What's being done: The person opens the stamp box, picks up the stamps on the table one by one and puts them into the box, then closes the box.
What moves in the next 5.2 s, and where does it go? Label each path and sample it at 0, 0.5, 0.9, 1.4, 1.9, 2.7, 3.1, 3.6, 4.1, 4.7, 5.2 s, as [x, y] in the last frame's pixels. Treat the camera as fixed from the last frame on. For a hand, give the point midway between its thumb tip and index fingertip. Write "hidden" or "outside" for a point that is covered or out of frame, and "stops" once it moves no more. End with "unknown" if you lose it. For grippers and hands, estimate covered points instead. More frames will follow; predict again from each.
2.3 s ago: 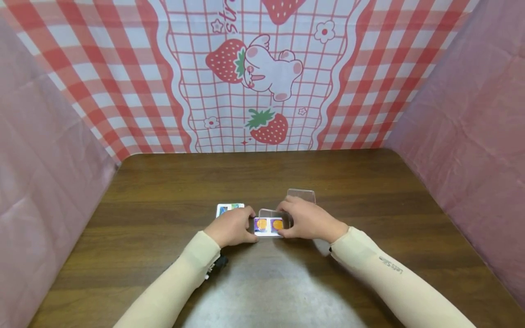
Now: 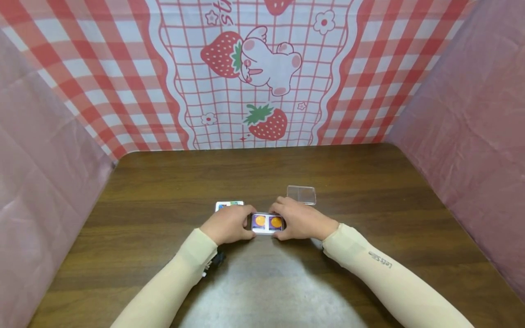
small box with orange and purple stamps: [267, 223] [267, 223] [267, 224] [269, 224] [283, 224] [310, 220] stops
clear plastic lid: [267, 222] [267, 222] [267, 223] [269, 223] [283, 223] [310, 219] stops
small box with blue and green stamps: [230, 209] [230, 209] [230, 209] [230, 209] [230, 209] [230, 209] [230, 209] [229, 211] [230, 211] [243, 215] [261, 218]
left hand: [262, 224] [261, 224] [261, 223] [260, 224] [259, 223] [259, 222] [247, 206] [226, 210] [226, 212] [239, 216] [256, 221]
right hand: [277, 225] [276, 225] [278, 225] [280, 226] [295, 226] [319, 220] [322, 206] [315, 198] stops

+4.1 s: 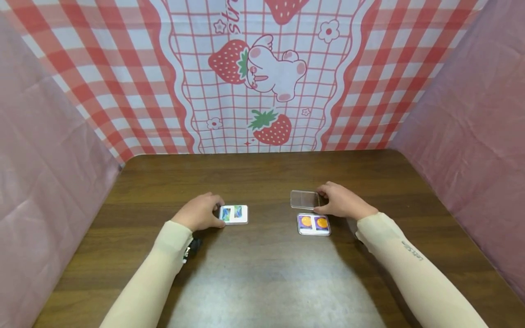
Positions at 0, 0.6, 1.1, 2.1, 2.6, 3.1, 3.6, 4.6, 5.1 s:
small box with blue and green stamps: [234, 214] [247, 218] [265, 222] stops
clear plastic lid: [305, 200] [305, 200] [305, 200] [303, 200] [296, 197] [269, 218] [266, 221] stops
left hand: [230, 215] [243, 219] [260, 225] stops
right hand: [319, 203] [319, 203] [320, 203] [315, 202] [310, 202] [284, 219] [282, 223] [280, 224] [289, 216]

